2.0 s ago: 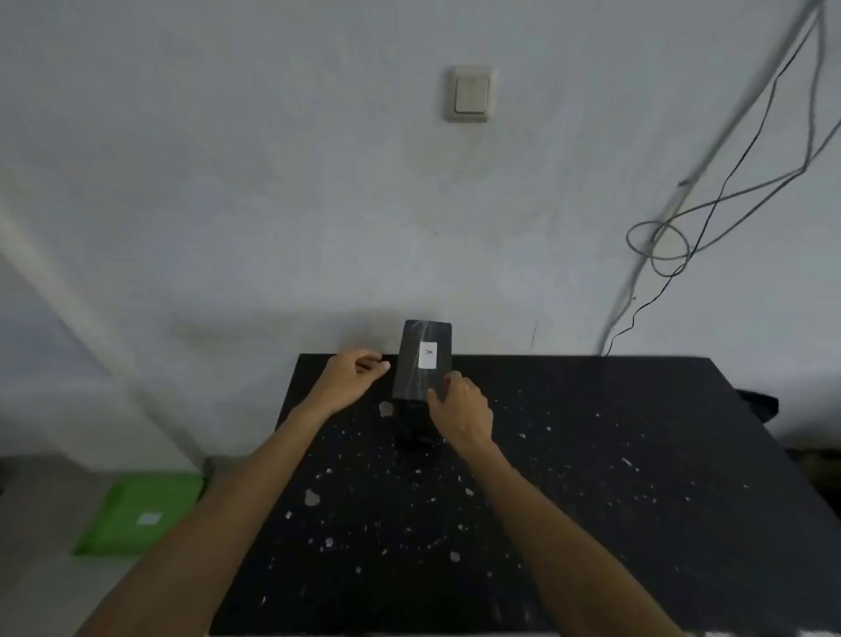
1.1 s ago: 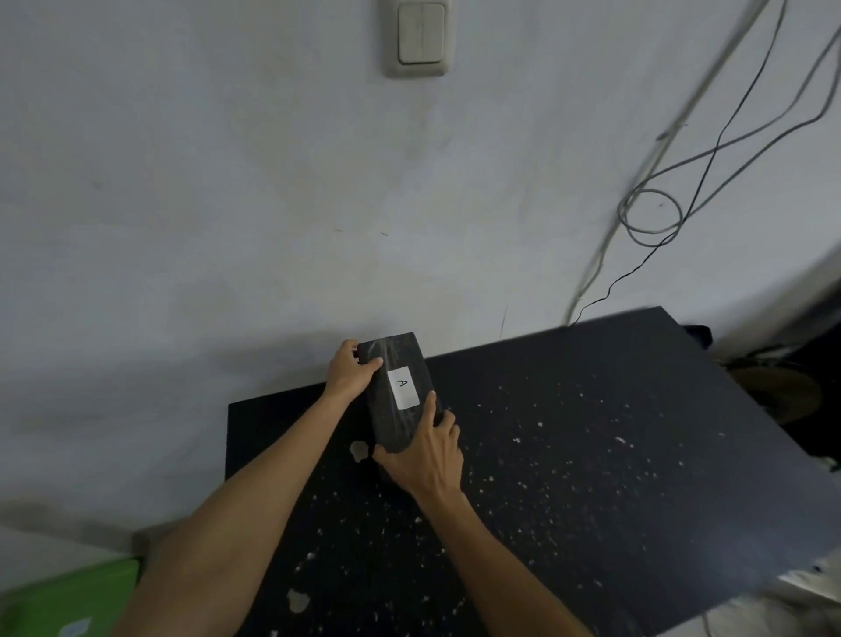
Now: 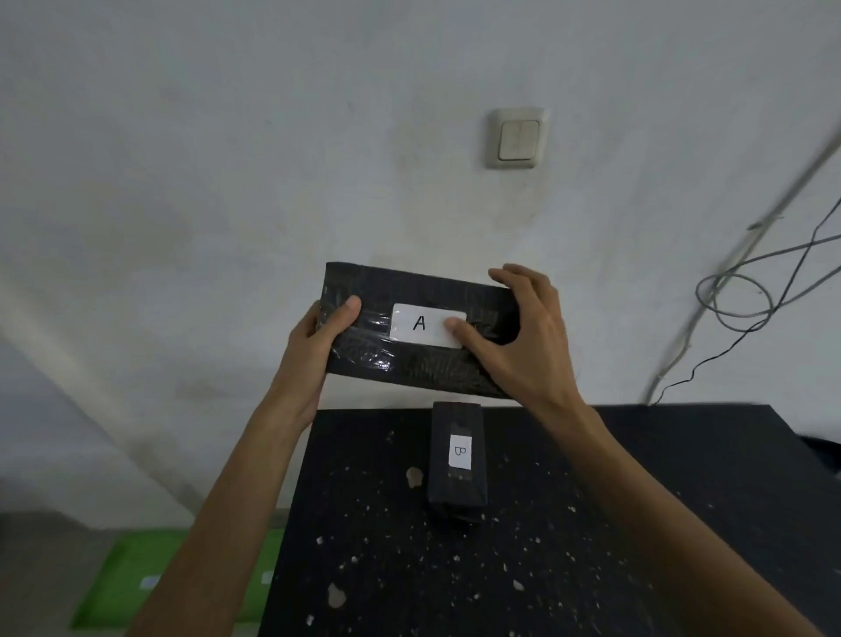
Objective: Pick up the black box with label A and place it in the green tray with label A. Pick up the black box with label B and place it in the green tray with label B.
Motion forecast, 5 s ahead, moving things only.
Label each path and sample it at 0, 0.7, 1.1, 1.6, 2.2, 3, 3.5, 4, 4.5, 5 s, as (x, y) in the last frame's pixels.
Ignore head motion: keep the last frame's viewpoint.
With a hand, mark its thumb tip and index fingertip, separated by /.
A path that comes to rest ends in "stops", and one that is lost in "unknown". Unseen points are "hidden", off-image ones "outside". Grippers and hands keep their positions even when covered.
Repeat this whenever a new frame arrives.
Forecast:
black box with label A: (420, 328) (244, 427) (72, 498) (127, 496) (251, 538) (268, 544) (268, 547) (260, 549) stops
left hand: (360, 306)/(365, 301) (152, 424)/(168, 421) outside/(10, 505) (66, 508)/(71, 512) (220, 544)/(225, 540) (240, 554)/(243, 549) (240, 558)/(240, 553) (190, 515)/(194, 518) (99, 429)/(111, 433) (201, 547)/(213, 547)
right hand: (455, 318)/(492, 270) (278, 411)/(343, 354) (93, 473)/(179, 430) (157, 485)/(200, 469) (273, 539)/(286, 533) (289, 543)/(296, 538) (288, 544)/(300, 540) (241, 511)/(237, 519) (174, 440)/(174, 449) (329, 577)/(335, 583)

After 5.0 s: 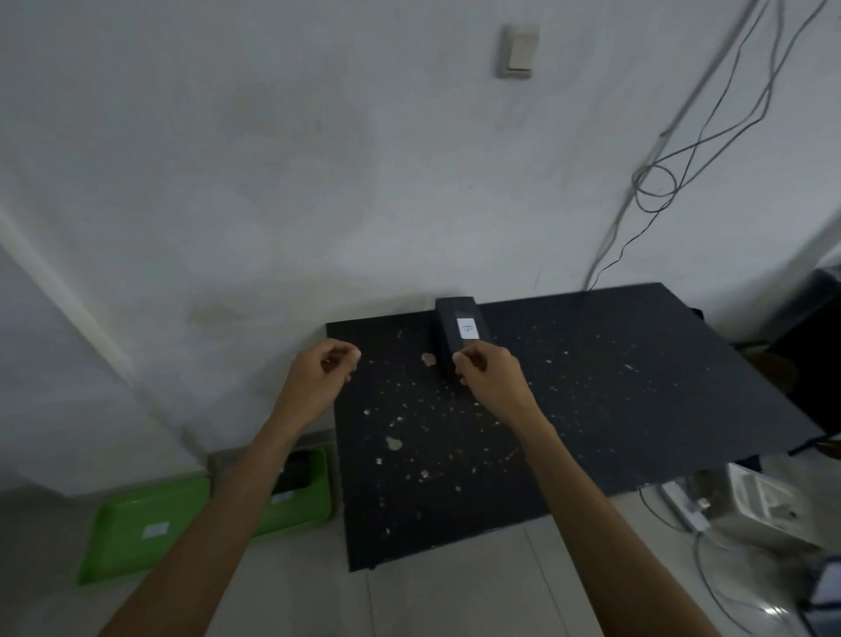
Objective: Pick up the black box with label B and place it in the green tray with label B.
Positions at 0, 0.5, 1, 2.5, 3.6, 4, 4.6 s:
black box with label B: (463, 330) (463, 330) (466, 336) (488, 197) (309, 289) (121, 386) (63, 425)
left hand: (357, 352)/(360, 356) (442, 338)/(437, 332) (468, 303)/(453, 281) (498, 178)/(441, 160) (283, 275)/(245, 285) (11, 393)/outside outside
right hand: (456, 353)/(456, 361) (498, 361)/(496, 366) (472, 348)/(511, 354) (530, 174)/(563, 148) (367, 250)/(364, 234) (171, 352)/(173, 330) (90, 406)/(98, 397)

